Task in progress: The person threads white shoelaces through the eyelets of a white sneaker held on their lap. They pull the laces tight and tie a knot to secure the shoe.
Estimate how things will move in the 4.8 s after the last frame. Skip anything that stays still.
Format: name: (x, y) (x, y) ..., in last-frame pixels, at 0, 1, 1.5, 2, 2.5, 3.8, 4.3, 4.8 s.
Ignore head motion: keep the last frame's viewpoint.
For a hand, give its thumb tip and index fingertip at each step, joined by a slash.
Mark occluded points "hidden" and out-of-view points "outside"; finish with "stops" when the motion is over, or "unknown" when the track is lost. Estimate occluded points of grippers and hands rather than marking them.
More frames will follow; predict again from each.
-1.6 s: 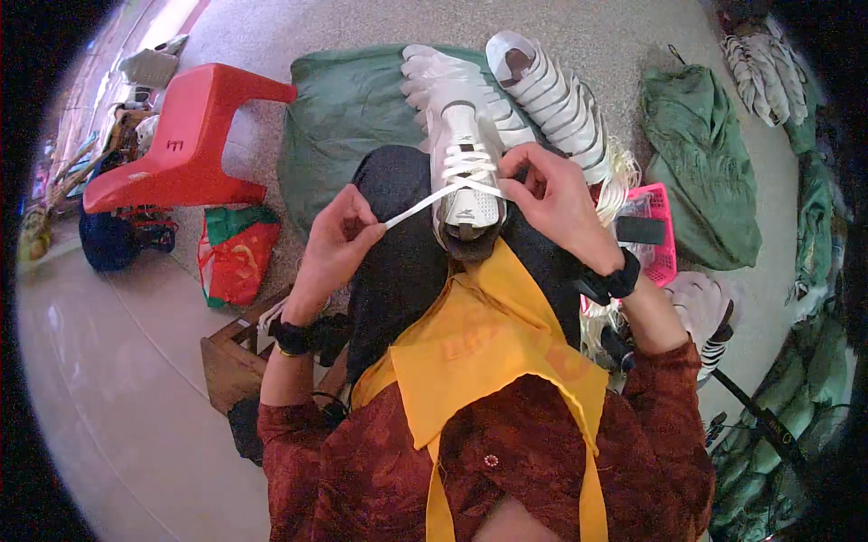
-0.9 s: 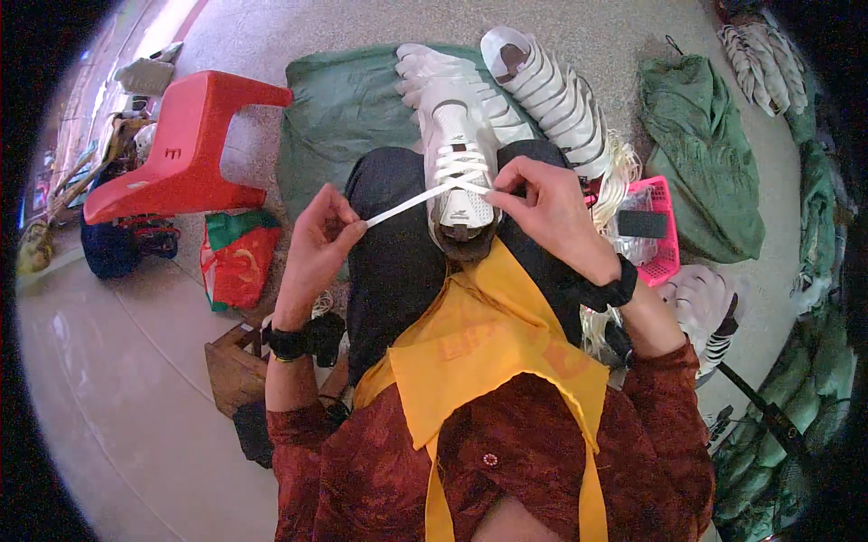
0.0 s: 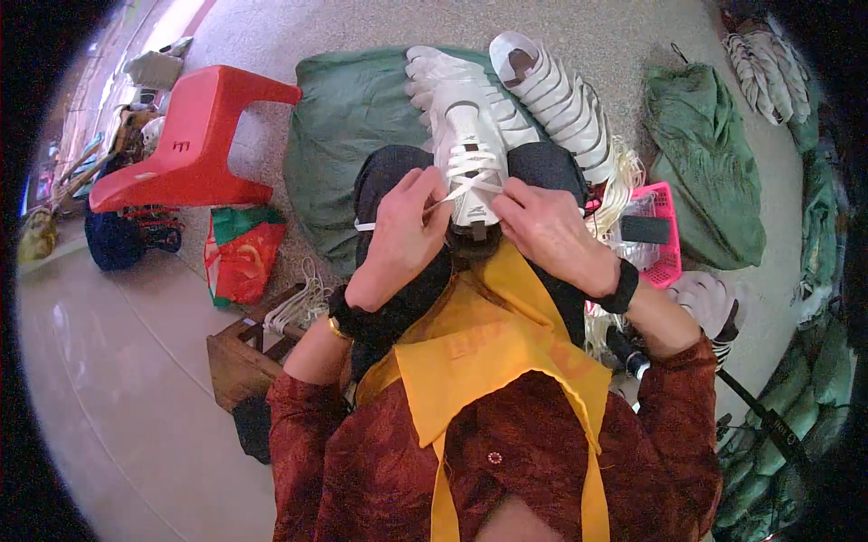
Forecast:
white shoelace: (473, 180) (472, 182) (475, 174) (473, 172) (453, 216) (474, 163) stops
left hand: (448, 200)/(435, 199) (441, 202)/(427, 208) (438, 202)/(425, 208) (430, 201)/(415, 208) (433, 221)/(421, 226) (473, 213)/(466, 209) (465, 195)/(456, 194) (455, 189)/(453, 181)
right hand: (511, 223)/(506, 211) (522, 209)/(526, 208) (533, 159)/(537, 162) (534, 132)/(534, 130) (460, 197)/(463, 192) (494, 211)/(490, 200) (498, 193)/(504, 188) (500, 182)/(508, 180)

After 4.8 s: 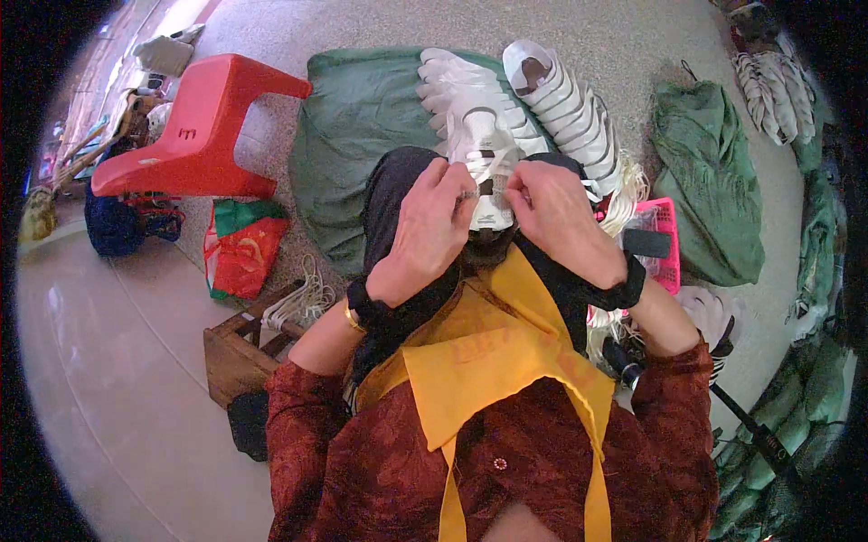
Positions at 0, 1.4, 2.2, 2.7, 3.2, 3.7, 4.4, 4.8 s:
white shoelace: (488, 168) (484, 168) (487, 171) (479, 182) (473, 185) (469, 185) (476, 184) (483, 180)
left hand: (468, 195)/(466, 188) (474, 195)/(470, 187) (468, 187)/(460, 183) (345, 192)/(336, 195) (241, 236)/(237, 243) (342, 200)/(333, 190) (388, 215)/(377, 213) (438, 191)/(436, 175)
right hand: (512, 190)/(520, 189) (503, 188)/(504, 186) (503, 188)/(505, 179) (549, 171)/(549, 171) (512, 186)/(508, 177) (499, 187)/(490, 182) (500, 168)/(502, 160) (524, 187)/(532, 189)

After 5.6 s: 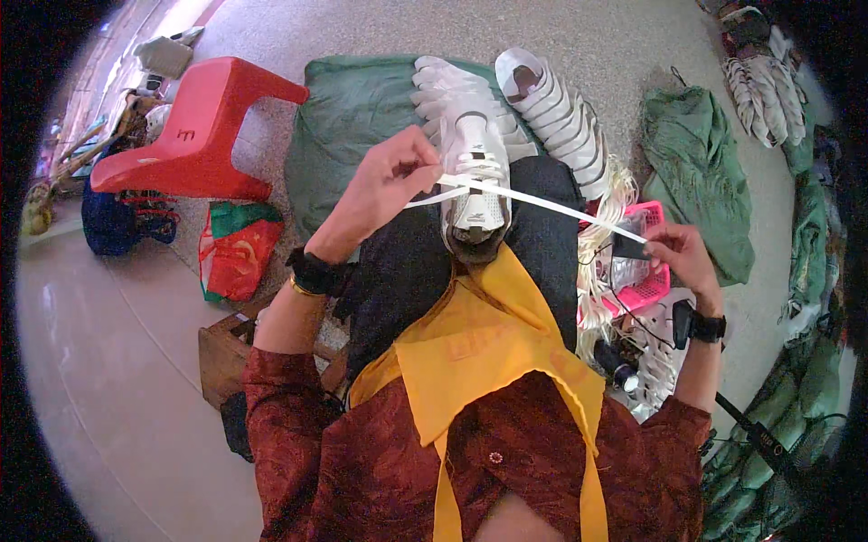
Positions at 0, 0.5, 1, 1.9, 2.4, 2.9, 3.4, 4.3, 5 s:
white shoelace: (475, 183) (475, 186) (395, 178) (471, 169) (475, 170) (483, 169) (483, 170) (481, 174) (491, 174)
left hand: (436, 173)/(429, 172) (386, 140)/(367, 161) (471, 203)/(476, 198) (454, 194)/(450, 192) (457, 191)/(451, 188) (466, 193)/(465, 187) (463, 188)/(462, 182) (440, 178)/(437, 177) (453, 186)/(451, 176)
right hand: (648, 245)/(644, 244) (591, 228)/(586, 223) (486, 204)/(487, 197) (492, 239)/(480, 226) (511, 238)/(488, 225) (505, 232)/(494, 225) (505, 231)/(497, 220) (576, 172)/(570, 168) (737, 186)/(731, 171)

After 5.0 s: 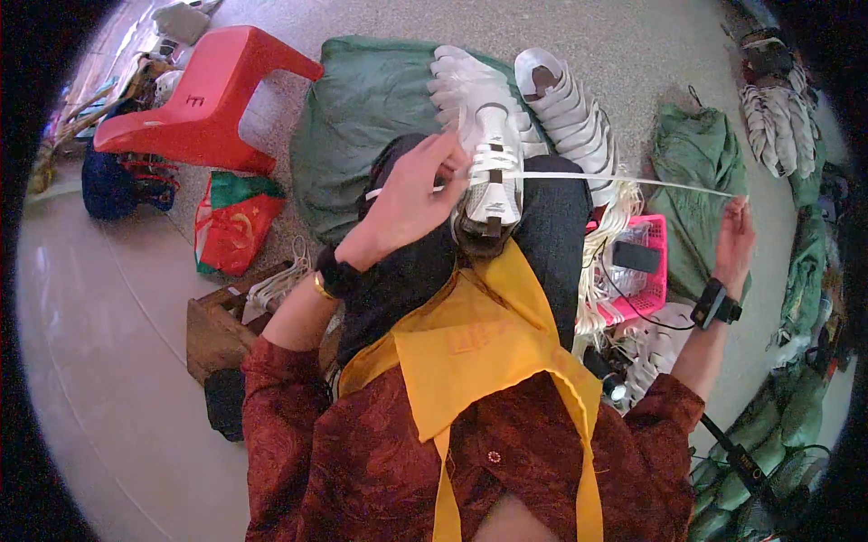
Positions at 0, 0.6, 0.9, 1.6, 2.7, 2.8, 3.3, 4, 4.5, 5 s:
left hand: (461, 178)/(461, 168) (441, 182)/(431, 180) (433, 185)/(423, 183) (295, 179)/(290, 180) (254, 162)/(251, 160) (255, 112)/(251, 112) (412, 215)/(403, 216) (441, 196)/(433, 197) (438, 169)/(431, 170) (445, 180)/(436, 180)
right hand: (739, 205)/(734, 190) (531, 192)/(529, 176) (554, 194)/(553, 175) (670, 227)/(665, 215) (619, 217)/(616, 224) (628, 180)/(619, 188) (578, 194)/(565, 189) (517, 184)/(521, 182) stops

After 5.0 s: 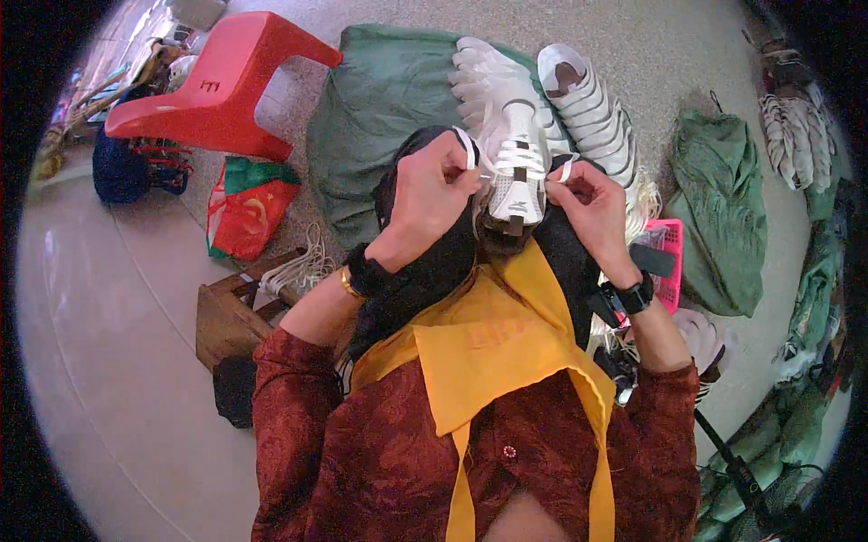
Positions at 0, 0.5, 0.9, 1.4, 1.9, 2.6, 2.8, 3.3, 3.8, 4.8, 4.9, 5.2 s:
white shoelace: (519, 163) (520, 162) (517, 161) (519, 161) (518, 159) (514, 150) (516, 151) (523, 174) (535, 177) (517, 184) stops
left hand: (472, 173)/(463, 172) (485, 173)/(470, 168) (482, 173)/(464, 172) (489, 190)/(477, 178) (480, 189)/(477, 176) (481, 187)/(475, 175) (482, 188)/(477, 176) (479, 187)/(474, 177) (518, 205)/(514, 200) (486, 189)/(480, 180) stops
right hand: (549, 183)/(553, 185) (550, 183)/(557, 184) (546, 183)/(553, 179) (549, 189)/(552, 175) (548, 190)/(543, 182) (503, 186)/(502, 173) (501, 187)/(499, 174) (607, 202)/(602, 212) (643, 182)/(621, 198) (566, 180)/(569, 171) (564, 179)/(566, 171) (551, 194)/(544, 196)

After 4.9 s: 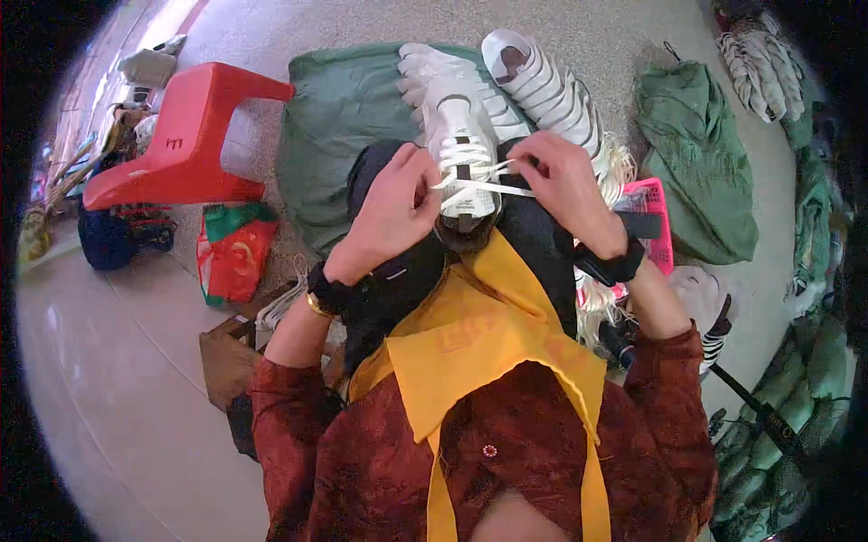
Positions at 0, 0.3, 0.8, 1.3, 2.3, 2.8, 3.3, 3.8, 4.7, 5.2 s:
left hand: (440, 190)/(431, 182) (434, 187)/(426, 180) (430, 181)/(433, 161) (415, 174)/(421, 164) (379, 222)/(367, 218) (385, 214)/(376, 214) (387, 215)/(377, 216) (379, 211)/(373, 213) (342, 231)/(338, 231) (321, 245)/(316, 242)
right hand: (516, 163)/(517, 154) (501, 180)/(497, 184) (518, 168)/(519, 176) (514, 164)/(513, 168) (516, 155)/(513, 159) (527, 160)/(532, 150) (521, 199)/(520, 190) (536, 200)/(537, 193) (590, 214)/(589, 205) (602, 218)/(600, 209)

